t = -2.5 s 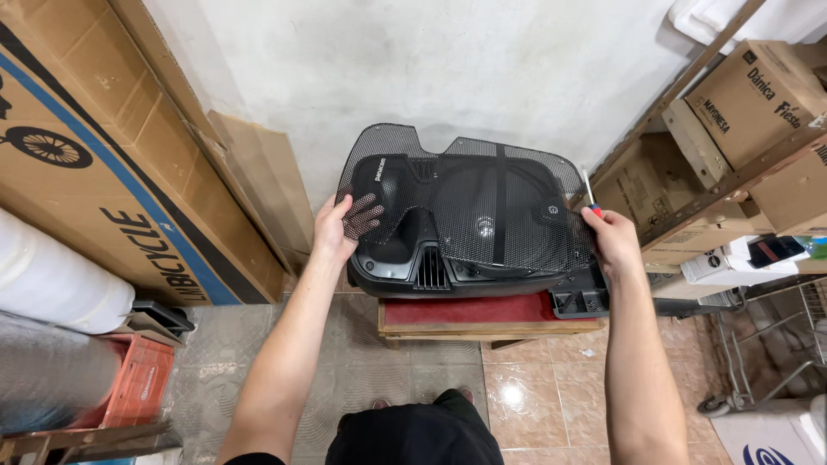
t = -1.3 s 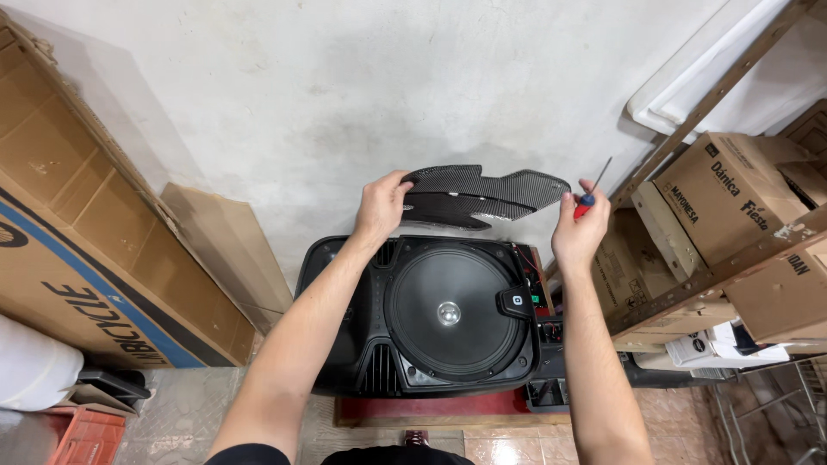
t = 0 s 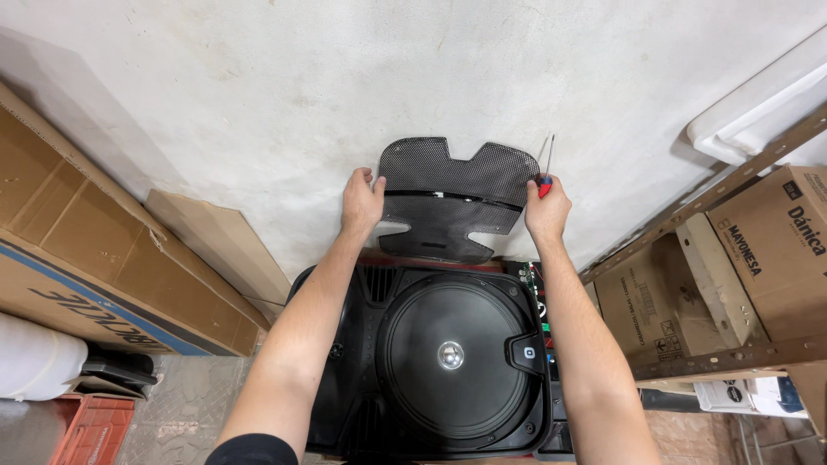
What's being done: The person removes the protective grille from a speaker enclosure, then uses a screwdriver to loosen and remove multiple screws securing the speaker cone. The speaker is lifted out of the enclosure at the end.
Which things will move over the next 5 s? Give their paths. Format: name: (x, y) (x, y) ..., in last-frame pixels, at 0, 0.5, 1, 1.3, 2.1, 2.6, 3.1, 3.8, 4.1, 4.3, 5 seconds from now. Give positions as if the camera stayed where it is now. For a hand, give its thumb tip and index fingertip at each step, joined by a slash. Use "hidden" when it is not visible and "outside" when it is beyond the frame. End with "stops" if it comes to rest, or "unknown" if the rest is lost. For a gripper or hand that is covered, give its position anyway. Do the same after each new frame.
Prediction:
red and blue screwdriver: (547, 178) (552, 193) (506, 313) (509, 361) (504, 361) (523, 375) (536, 394) (520, 422) (517, 420) (514, 420) (505, 414)
left hand: (382, 176)/(369, 172) (390, 184)/(378, 175) (391, 337)/(385, 313) (401, 396)/(384, 357) (398, 377)/(392, 353) (396, 376)/(391, 353) (391, 378)/(390, 354) (408, 387)/(400, 358) stops
right hand: (532, 180)/(540, 174) (538, 192)/(547, 187) (491, 315)/(508, 303) (502, 365)/(524, 348) (500, 368)/(512, 357) (516, 372)/(520, 364) (546, 389)/(559, 376) (533, 393)/(521, 405) (524, 391)/(514, 404) (521, 392)/(508, 408) (515, 385)/(498, 408)

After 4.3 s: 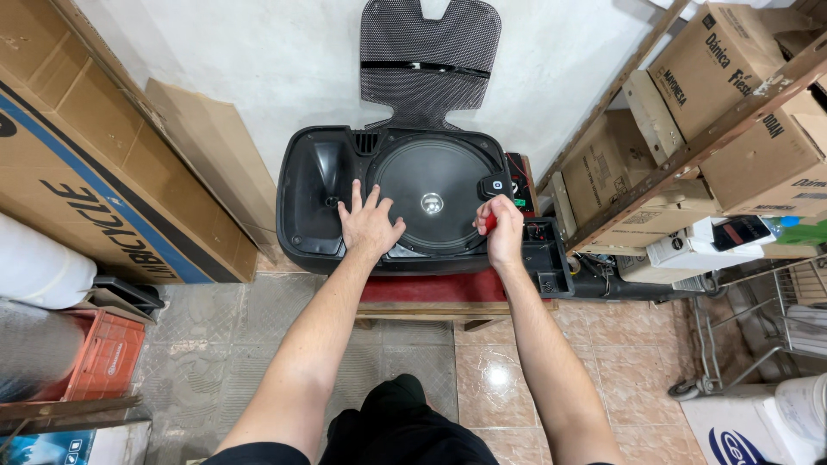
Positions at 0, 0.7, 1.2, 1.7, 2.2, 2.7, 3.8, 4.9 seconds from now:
left hand: (400, 221)/(391, 204) (399, 222)/(390, 205) (398, 221)/(390, 204) (399, 220)/(390, 203) (400, 220)/(391, 203) (460, 277)/(456, 225) (460, 269)/(461, 230) (459, 273)/(457, 237)
right hand: (494, 197)/(484, 213) (489, 195)/(475, 216) (476, 186)/(471, 205) (483, 189)/(476, 216) (472, 199)/(469, 208) (486, 229)/(499, 230) (490, 233)/(502, 236) (472, 234)/(473, 238)

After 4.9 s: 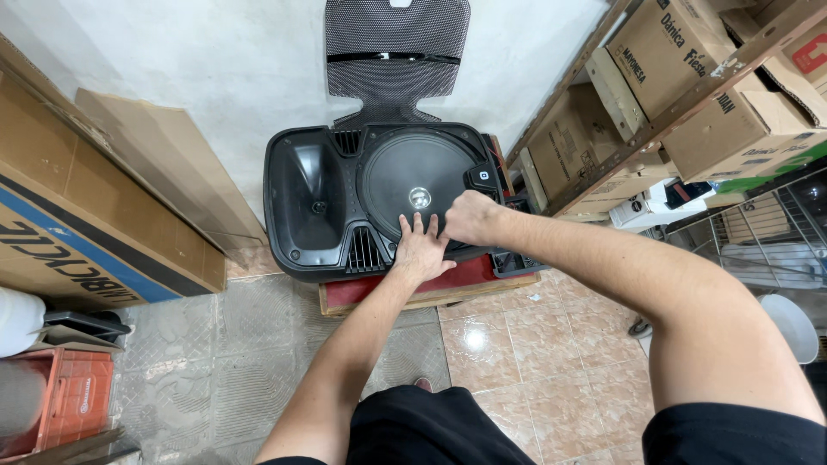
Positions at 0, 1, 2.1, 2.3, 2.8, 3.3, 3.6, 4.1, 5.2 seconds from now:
left hand: (455, 266)/(447, 230) (472, 236)/(471, 232) stops
right hand: (466, 228)/(467, 231) (471, 223)/(483, 219) (472, 217)/(490, 220) (478, 225)/(484, 220) (461, 213)/(493, 219) (483, 226)/(475, 225) (473, 214)/(492, 221) (468, 236)/(485, 216) (476, 228)/(479, 220)

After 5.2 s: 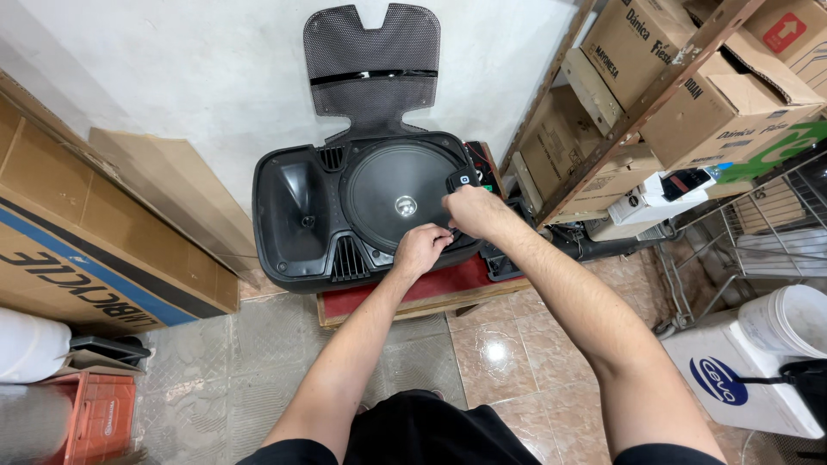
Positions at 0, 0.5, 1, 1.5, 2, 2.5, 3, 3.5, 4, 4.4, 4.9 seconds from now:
red and blue screwdriver: (452, 229) (455, 224) (454, 221) (455, 225) (454, 227) (454, 223) (456, 224) (454, 226) (454, 230) (456, 230) (496, 230)
right hand: (452, 224)/(455, 216) (435, 212)/(465, 214) (463, 227)/(453, 222) (456, 225)/(457, 223) (437, 208)/(469, 218) (460, 228)/(453, 228) (462, 222)/(459, 231) (446, 213)/(461, 212) (438, 221)/(462, 217) (458, 227)/(459, 231) (502, 245)/(503, 235)

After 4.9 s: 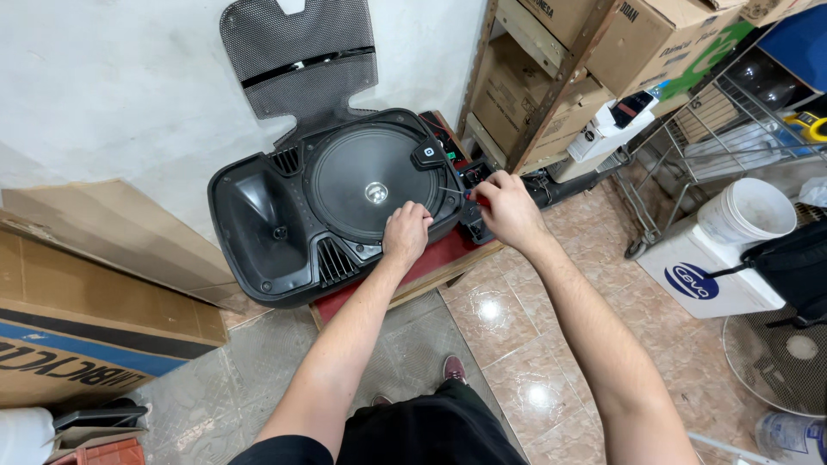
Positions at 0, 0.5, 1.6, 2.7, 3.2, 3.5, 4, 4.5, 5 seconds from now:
red and blue screwdriver: (470, 195) (493, 195) (524, 191) (375, 220) (375, 217) (370, 224) (373, 231) stops
left hand: (432, 220)/(426, 219) (484, 215)/(479, 213) (501, 199)/(500, 192) (378, 239)/(381, 235) (378, 242)/(380, 239) (380, 241)/(381, 243) (382, 240)/(381, 235) stops
right hand: (479, 208)/(478, 199) (506, 200)/(497, 196) (526, 190)/(523, 182) (364, 210)/(361, 205) (349, 206)/(363, 225) (347, 218)/(366, 229) (362, 222)/(380, 216) (381, 232)/(375, 238) (357, 219)/(389, 217)

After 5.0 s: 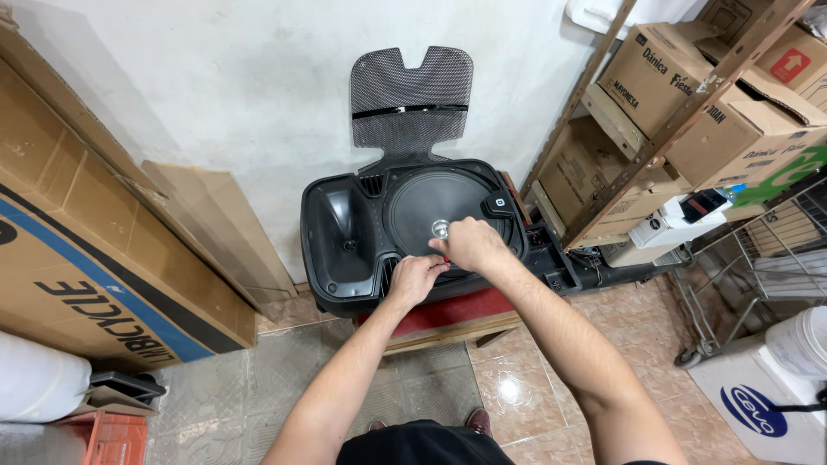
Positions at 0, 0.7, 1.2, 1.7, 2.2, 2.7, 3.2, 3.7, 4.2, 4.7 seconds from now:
right hand: (431, 240)/(458, 247) (448, 259)/(445, 237) (448, 255)/(450, 249) (427, 238)/(457, 242) (452, 257)/(444, 260) (443, 252)/(455, 245) (440, 259)/(451, 236) (453, 260)/(444, 257) (420, 235)/(459, 245) (442, 257)/(445, 264)

